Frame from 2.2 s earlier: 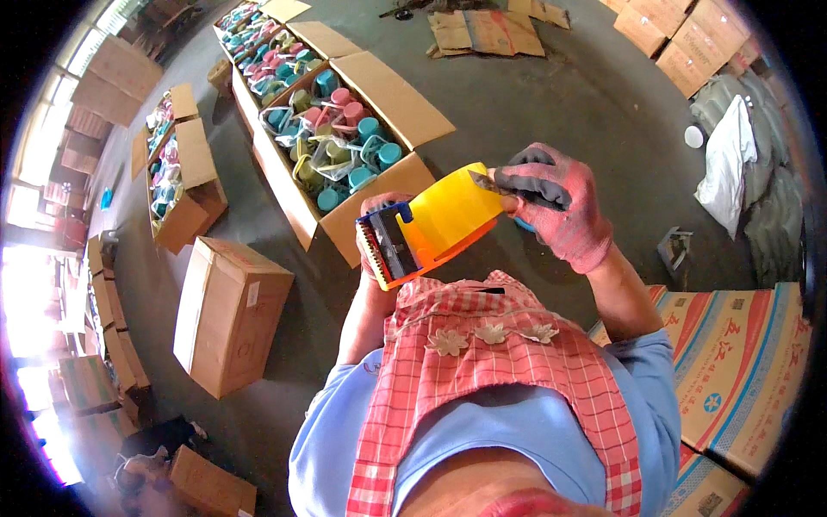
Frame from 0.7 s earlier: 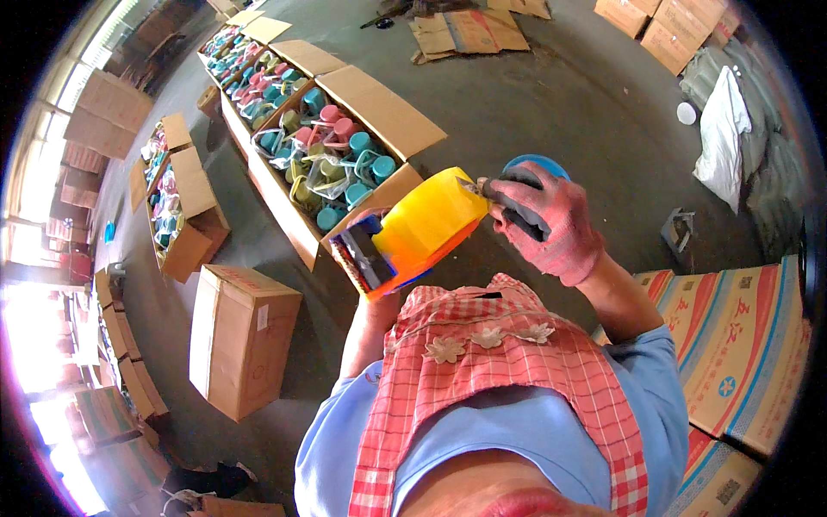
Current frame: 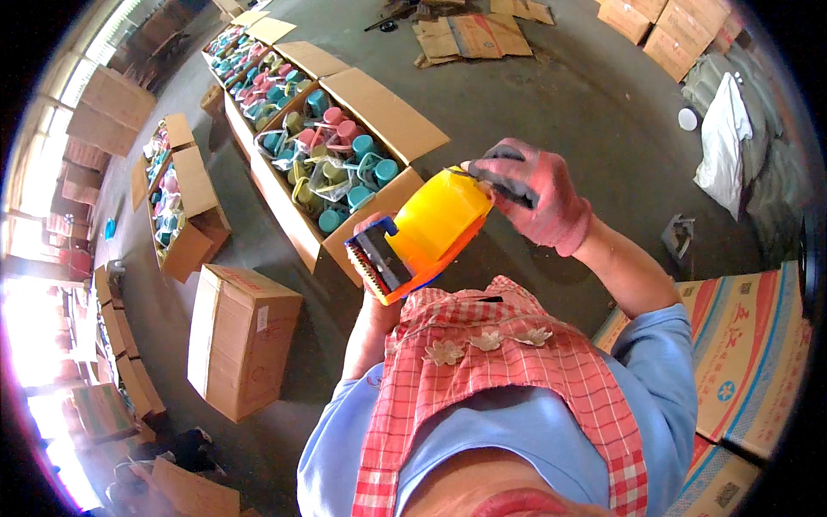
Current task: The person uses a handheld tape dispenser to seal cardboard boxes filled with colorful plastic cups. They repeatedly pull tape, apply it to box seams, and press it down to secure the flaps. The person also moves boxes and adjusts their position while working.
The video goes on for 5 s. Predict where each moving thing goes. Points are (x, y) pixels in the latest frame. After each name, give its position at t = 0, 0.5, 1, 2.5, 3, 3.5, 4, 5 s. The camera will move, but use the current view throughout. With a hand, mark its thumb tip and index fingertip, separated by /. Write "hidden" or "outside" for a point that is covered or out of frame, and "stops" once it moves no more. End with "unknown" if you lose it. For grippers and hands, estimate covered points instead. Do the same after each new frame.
orange and blue tape dispenser with yellow tape roll: (420, 235) (423, 232) (420, 234) (418, 247) (442, 240) (414, 235) (424, 248) (429, 247)
small metal blade: (465, 172) (468, 167) hidden (472, 189) (493, 200) (513, 203) hidden hidden
left hand: (394, 238)/(389, 217) (370, 218)/(397, 196) (387, 232)/(382, 207) (364, 227)/(404, 210) (382, 239)/(404, 211) (355, 234)/(385, 211) (358, 242)/(386, 218) (365, 230)/(412, 221)
right hand: (496, 192)/(478, 165) (497, 167)/(479, 153) (495, 179)/(477, 162) (475, 201)/(472, 184) (509, 213)/(504, 186) (522, 225)/(518, 208) (511, 224)/(506, 221) (529, 198)/(525, 168)

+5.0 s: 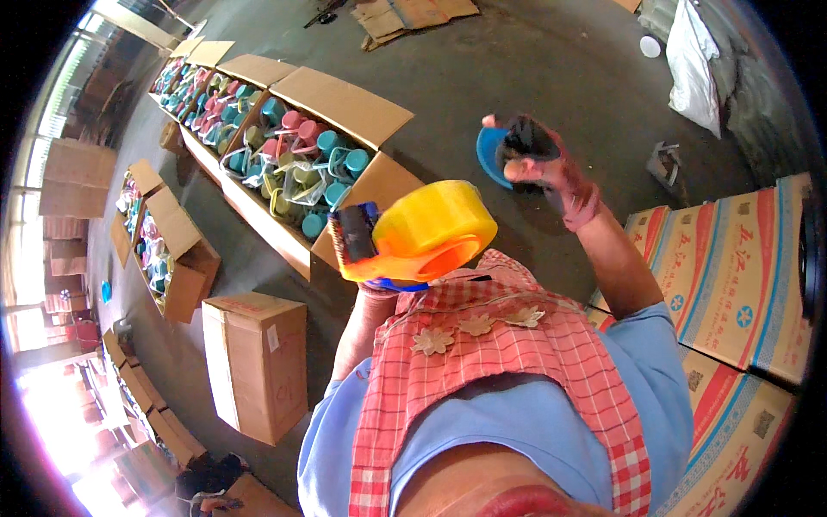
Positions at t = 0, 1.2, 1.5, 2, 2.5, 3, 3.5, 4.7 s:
orange and blue tape dispenser with yellow tape roll: (413, 237) (380, 213) (341, 192) (342, 215) (349, 222) (387, 231) (395, 250) (366, 254)
small metal blade: hidden hidden (549, 170) hidden hidden hidden (436, 123) hidden
left hand: (344, 236)/(390, 214) (329, 213)/(365, 186) (304, 206)/(335, 174) (292, 228)/(318, 193) (310, 228)/(349, 195) (348, 216)/(389, 188) (349, 221)/(380, 191) (332, 241)/(356, 209)
right hand: (505, 164)/(494, 133) (503, 174)/(504, 158) (561, 188)/(539, 172) (535, 184)/(536, 165) (527, 160)/(523, 140) (483, 166)/(483, 140) (438, 138)/(413, 141) (416, 166)/(410, 150)

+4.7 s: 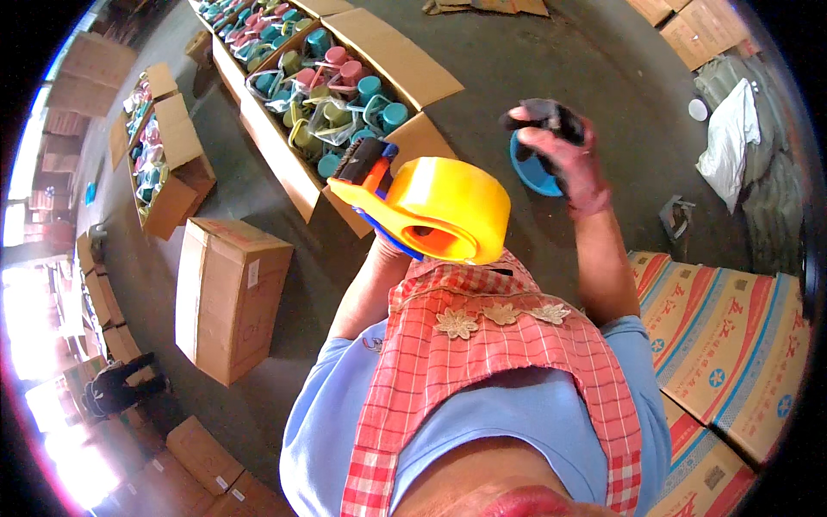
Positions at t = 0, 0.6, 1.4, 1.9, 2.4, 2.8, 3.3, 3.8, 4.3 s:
orange and blue tape dispenser with yellow tape roll: (424, 207) (431, 216) (491, 218) (442, 178) (509, 167) (569, 183) (566, 188) (576, 191) (583, 199)
small metal blade: hidden hidden (594, 171) (689, 340) (702, 394) (692, 411) (694, 417) hidden hidden
left hand: (392, 181)/(427, 156) (412, 185)/(445, 159) (438, 205)/(478, 165) (420, 182)/(423, 146) (499, 158)/(510, 131) (564, 162)/(573, 152) (562, 168)/(566, 154) (572, 172)/(578, 161) (579, 176)/(584, 167)
right hand: (525, 137)/(518, 119) (513, 208)/(512, 179) (572, 193)/(561, 175) (637, 198)/(631, 182) (702, 400)/(703, 399) (695, 408)/(694, 411) (695, 423)/(697, 421) (700, 416)/(704, 414) (708, 415)/(712, 407)

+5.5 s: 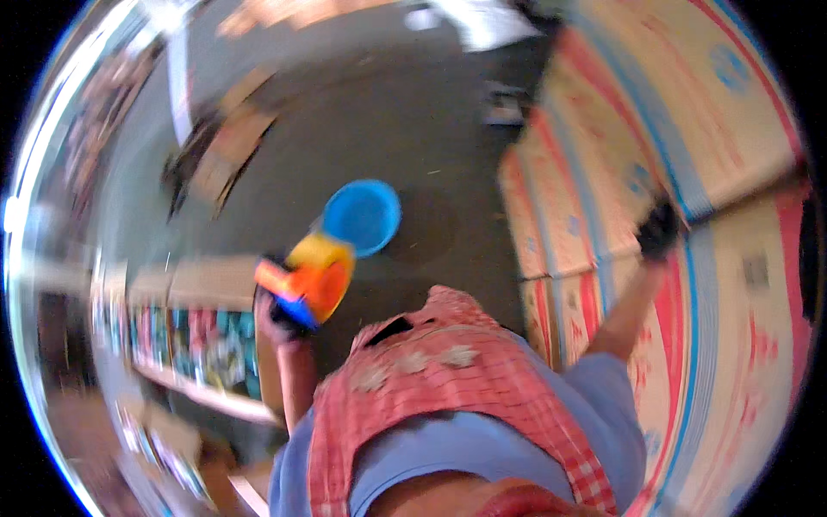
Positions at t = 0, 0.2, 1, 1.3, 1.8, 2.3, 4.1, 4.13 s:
orange and blue tape dispenser with yellow tape roll: (308, 280) (306, 314) (294, 499) outside outside outside (277, 515) (277, 516)
left hand: (266, 291)/(276, 262) (258, 337)/(264, 283) (300, 508)/(270, 502) outside outside outside outside/(278, 515) outside/(278, 516)
right hand: (671, 210)/(662, 194) (580, 223)/(562, 213) (264, 467)/(265, 466) (254, 508)/(257, 510) outside (219, 478)/(219, 475) (243, 450)/(245, 439) (241, 450)/(241, 440)

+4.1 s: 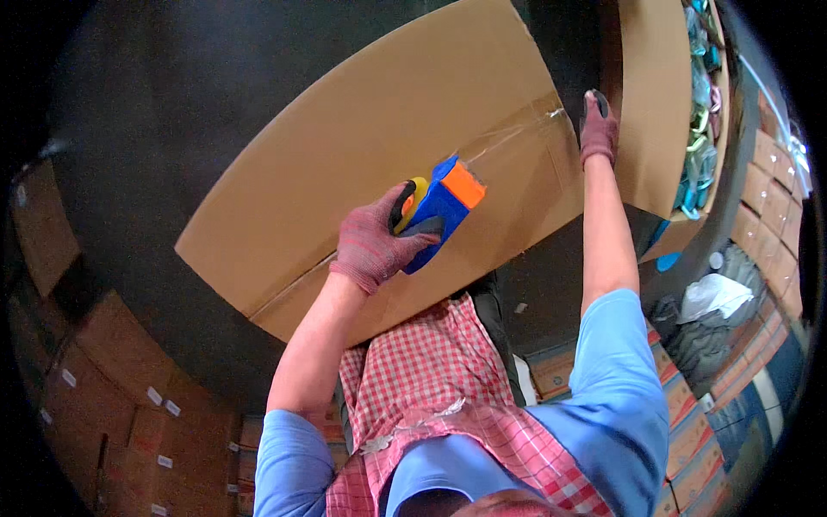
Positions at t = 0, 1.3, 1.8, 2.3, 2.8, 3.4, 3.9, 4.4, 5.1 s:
orange and blue tape dispenser with yellow tape roll: (435, 209) (271, 288) (252, 346) (230, 344) (250, 313) (269, 187) (113, 42) hidden hidden
left hand: (431, 238)/(406, 187) (291, 289)/(275, 282) (235, 348)/(232, 344) (211, 363)/(198, 338) (219, 347)/(213, 318) (221, 245)/(221, 221) (64, 110)/(89, 85) unknown
right hand: (586, 91)/(594, 92) (379, 205)/(381, 166) (323, 237)/(316, 198) (422, 191)/(425, 143) (533, 142)/(525, 130) outside unknown

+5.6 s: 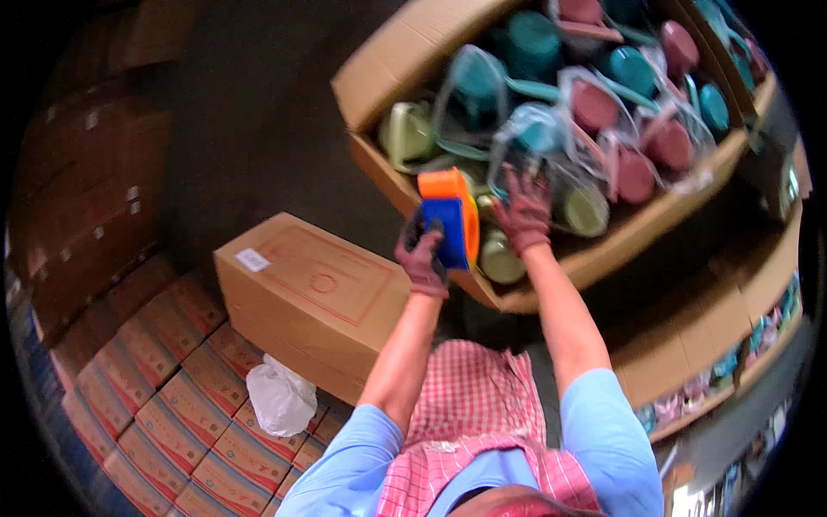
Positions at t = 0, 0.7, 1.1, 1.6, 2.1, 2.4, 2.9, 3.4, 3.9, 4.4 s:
orange and blue tape dispenser with yellow tape roll: (448, 220) (445, 150) (321, 229) (355, 253) (496, 184) (512, 193) (402, 164) (347, 154) stops
open cardboard box of colorful plastic cups: (549, 136) (549, 136) (549, 136) (549, 136) (549, 136) (549, 136) (520, 132) (517, 154) (517, 167) (498, 187)
left hand: (437, 233)/(424, 211) (430, 153)/(415, 130) (284, 251)/(284, 224) (316, 288)/(318, 241) (492, 194)/(468, 171) (513, 213)/(488, 171) (395, 173)/(380, 142) (325, 155)/(319, 140) (316, 149)/(315, 136) (321, 148)/(316, 134)
right hand: (495, 199)/(511, 164) (524, 248)/(542, 224) (472, 298)/(472, 295) (541, 292)/(520, 291) (598, 215)/(594, 219) (613, 230)/(608, 228) (490, 262)/(499, 260) (629, 314)/(622, 314) (661, 300)/(658, 286) (649, 328)/(638, 330)

